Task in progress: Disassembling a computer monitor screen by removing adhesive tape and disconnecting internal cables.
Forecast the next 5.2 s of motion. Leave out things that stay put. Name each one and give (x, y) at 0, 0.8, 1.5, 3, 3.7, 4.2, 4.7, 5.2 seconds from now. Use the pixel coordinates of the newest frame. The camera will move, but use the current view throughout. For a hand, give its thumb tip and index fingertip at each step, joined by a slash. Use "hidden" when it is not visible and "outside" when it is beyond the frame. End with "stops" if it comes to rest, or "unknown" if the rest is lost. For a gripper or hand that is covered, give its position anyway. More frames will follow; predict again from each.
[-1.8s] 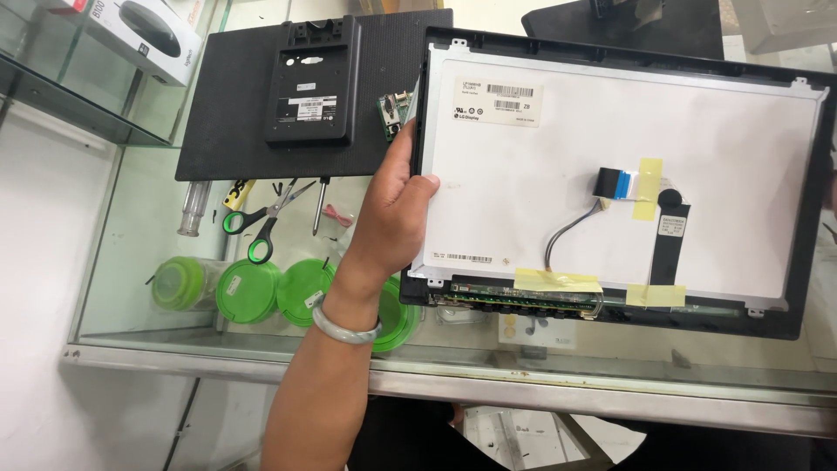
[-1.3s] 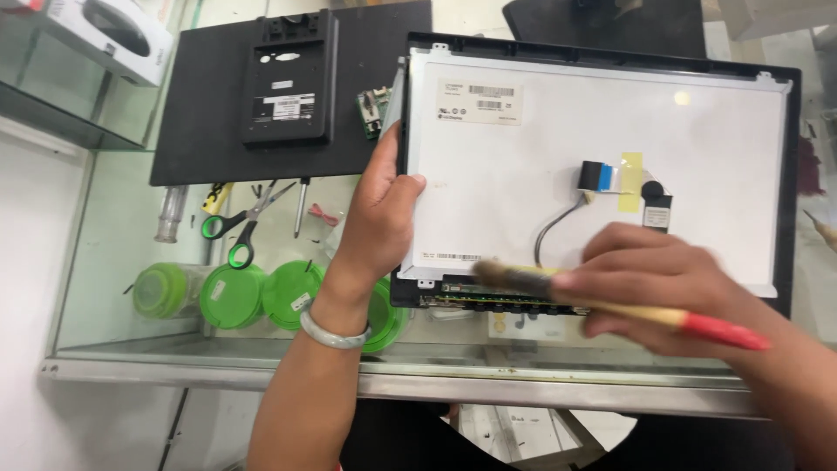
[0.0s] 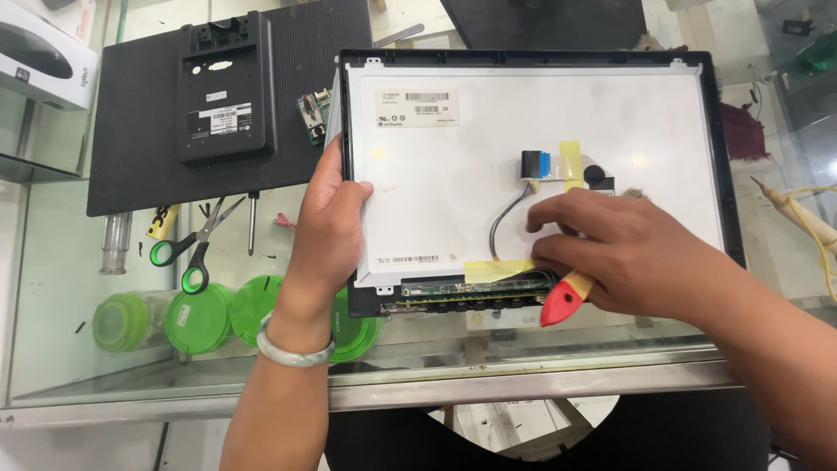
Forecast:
LCD panel with white back: (534, 170) (548, 177) (548, 177) (558, 179) stops
black monitor bezel frame: (536, 177) (552, 183) (552, 182) (563, 184) stops
paintbrush with red-tipped handle: (586, 272) (567, 265) (532, 255) (599, 263) (556, 260) (553, 258) (549, 249) (549, 251)
yellow tape strip: (500, 271) (492, 270) (483, 272) (507, 280) (500, 287) (504, 295) (497, 301) (500, 312)
left hand: (362, 183)/(379, 126) (370, 194)/(392, 175) (381, 198)/(360, 164) (492, 263)/(495, 264) (481, 270)/(488, 273) (486, 280)/(475, 278) (487, 281)/(470, 282) (484, 294)/(467, 292)
right hand: (546, 261)/(545, 254) (572, 236)/(535, 238) (524, 254)/(517, 236) (566, 255)/(532, 233) (564, 257)/(518, 243) (559, 266)/(519, 243) (541, 264)/(517, 235) (539, 265)/(517, 237)

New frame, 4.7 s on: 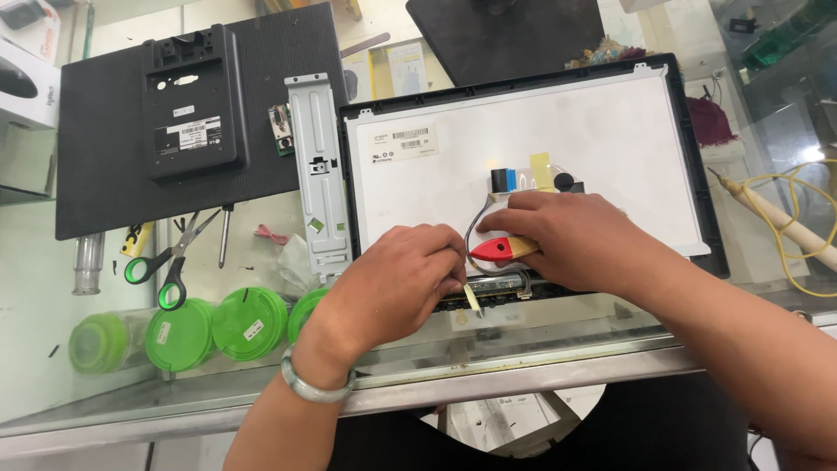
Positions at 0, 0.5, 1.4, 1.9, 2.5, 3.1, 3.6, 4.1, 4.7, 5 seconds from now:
paintbrush with red-tipped handle: (523, 245) (523, 247) (524, 248) (525, 247) (569, 211) (559, 220) (556, 221) (601, 181) (611, 168) (627, 145)
yellow tape strip: (472, 298) (476, 309) (458, 279) (446, 247) (262, 164) (257, 166) (253, 166) (241, 171) stops
left hand: (463, 279)/(447, 281) (460, 292)/(444, 291) (455, 277)/(447, 280) (437, 254)/(437, 261) (263, 180)/(271, 180) (248, 188)/(263, 191) (270, 192)/(256, 185) (296, 197)/(296, 201) (394, 295)/(404, 265) (384, 220)/(381, 194)
right hand: (516, 260)/(491, 233) (514, 261)/(492, 235) (528, 262)/(492, 236) (526, 261)/(491, 234) (539, 215)/(521, 186) (557, 226)/(514, 197) (559, 224)/(512, 199) (563, 174)/(552, 149) (564, 158)/(564, 139) (601, 138)/(607, 114)

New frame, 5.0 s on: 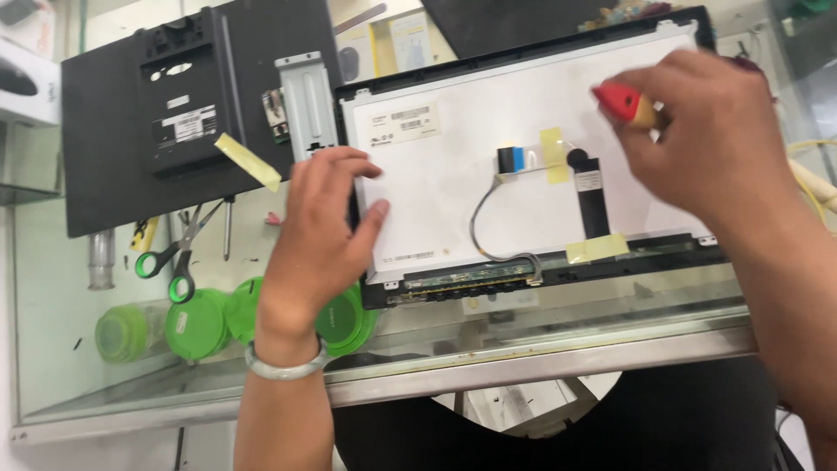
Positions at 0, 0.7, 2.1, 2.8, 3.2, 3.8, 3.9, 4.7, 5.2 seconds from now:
LCD panel with white back: (528, 153) (528, 153) (518, 182) (529, 189) (572, 157) (533, 152) (524, 150) (517, 148) (504, 141)
black monitor bezel frame: (534, 160) (536, 162) (533, 195) (545, 298) stops
paintbrush with red-tipped handle: (643, 114) (717, 46) (680, 27) outside outside (808, 13) (811, 17) (785, 17) (782, 21)
left hand: (383, 207)/(379, 180) (358, 185)/(347, 134) (362, 141)/(356, 93) (301, 128)/(274, 88) (336, 144)/(330, 124) (293, 136)/(295, 124) (289, 134)/(294, 124) (287, 130)/(298, 130) (281, 130)/(289, 132)
right hand: (615, 108)/(621, 81) (709, 54)/(734, 78) (642, 38)/(684, 36) outside/(748, 27) outside outside outside/(791, 12) (706, 6)/(716, 32) (704, 6)/(746, 44)

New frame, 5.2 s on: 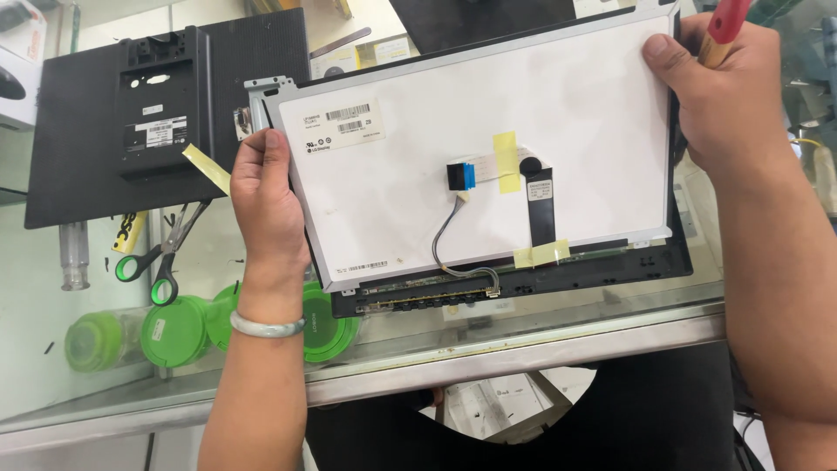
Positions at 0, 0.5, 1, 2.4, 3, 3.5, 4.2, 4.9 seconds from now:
LCD panel with white back: (481, 153) (486, 158) (483, 151) (442, 84) (447, 72) (500, 36) (540, 40) (375, 180)
paintbrush with red-tipped handle: (711, 55) (712, 53) (719, 51) (573, 182) (560, 171) (606, 152) (650, 150) (581, 199)
left hand: (273, 137)/(281, 139) (280, 141)/(289, 145) (271, 140)/(287, 144) (207, 154)/(244, 136) (234, 162)/(265, 142) (280, 148)/(298, 116) (347, 162)/(338, 124) (227, 230)/(324, 165)
right hand: (649, 40)/(684, 73) (654, 38)/(647, 29) (643, 54)/(653, 30) (525, 172)/(511, 161) (512, 168)/(511, 165) (551, 137)/(550, 145) (578, 124)/(613, 115) (520, 172)/(519, 170)

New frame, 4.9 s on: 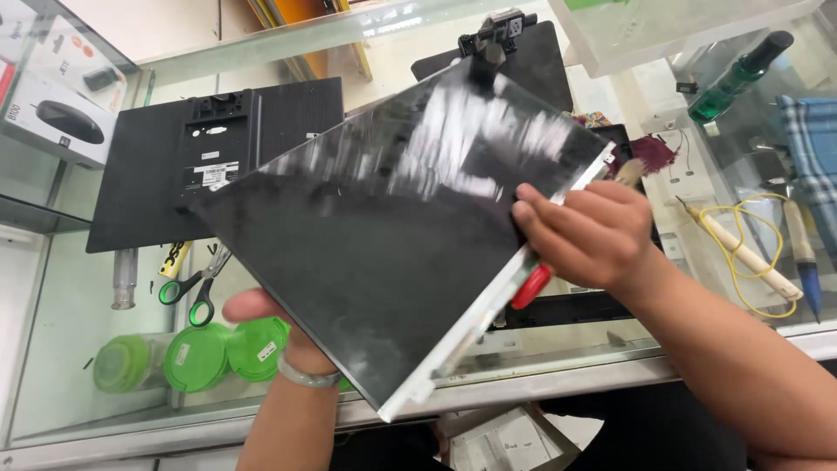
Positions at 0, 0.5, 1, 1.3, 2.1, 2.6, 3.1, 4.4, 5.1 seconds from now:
LCD panel with white back: (403, 216) (405, 197) (415, 198) (421, 211) (444, 195) (435, 196) (443, 196) (430, 190) (479, 228)
paintbrush with red-tipped handle: (575, 235) (565, 241) (566, 268) (581, 271) (693, 155) (678, 165) (677, 164) (670, 153) (541, 265)
left hand: (273, 255)/(359, 204) (261, 257)/(308, 203) (245, 239)/(292, 191) (254, 220)/(303, 184) (227, 227)/(280, 188) (270, 206)/(312, 181) (256, 197)/(304, 172) (206, 249)/(254, 206) (242, 232)/(288, 188)
right hand: (524, 212)/(523, 211) (522, 239)/(503, 218) (514, 253)/(519, 257) (527, 274)/(532, 247) (650, 135)/(654, 171) (641, 143)/(631, 169) (638, 142)/(631, 167) (624, 140)/(619, 151) (537, 252)/(466, 234)

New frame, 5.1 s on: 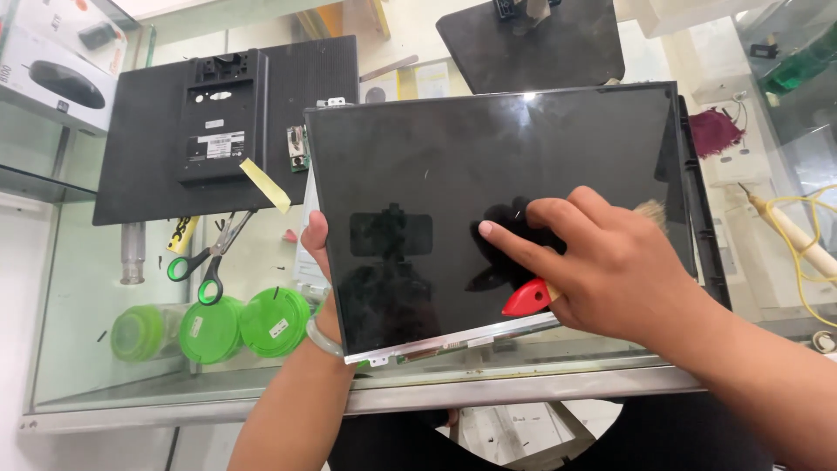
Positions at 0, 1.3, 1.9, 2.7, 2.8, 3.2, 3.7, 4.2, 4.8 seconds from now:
LCD panel with white back: (504, 216) (502, 207) (500, 212) (500, 209) (500, 209) (497, 211) (497, 214) (441, 181) (433, 174)
paintbrush with red-tipped handle: (575, 266) (600, 251) (582, 254) (574, 269) (577, 268) (578, 269) (586, 253) (786, 142) (725, 93)
left hand: (243, 216)/(292, 168) (301, 210)/(332, 185) (303, 214)/(333, 191) (316, 222)/(345, 201) (318, 222)/(346, 201) (316, 216)/(346, 194) (281, 210)/(322, 182) (257, 215)/(300, 172) (253, 207)/(306, 157)
right hand: (570, 249)/(490, 227) (590, 236)/(521, 217) (525, 245)/(512, 217) (521, 255)/(495, 233) (524, 253)/(494, 232) (528, 252)/(498, 227) (540, 233)/(524, 199) outside/(766, 92) (711, 88)/(711, 60)

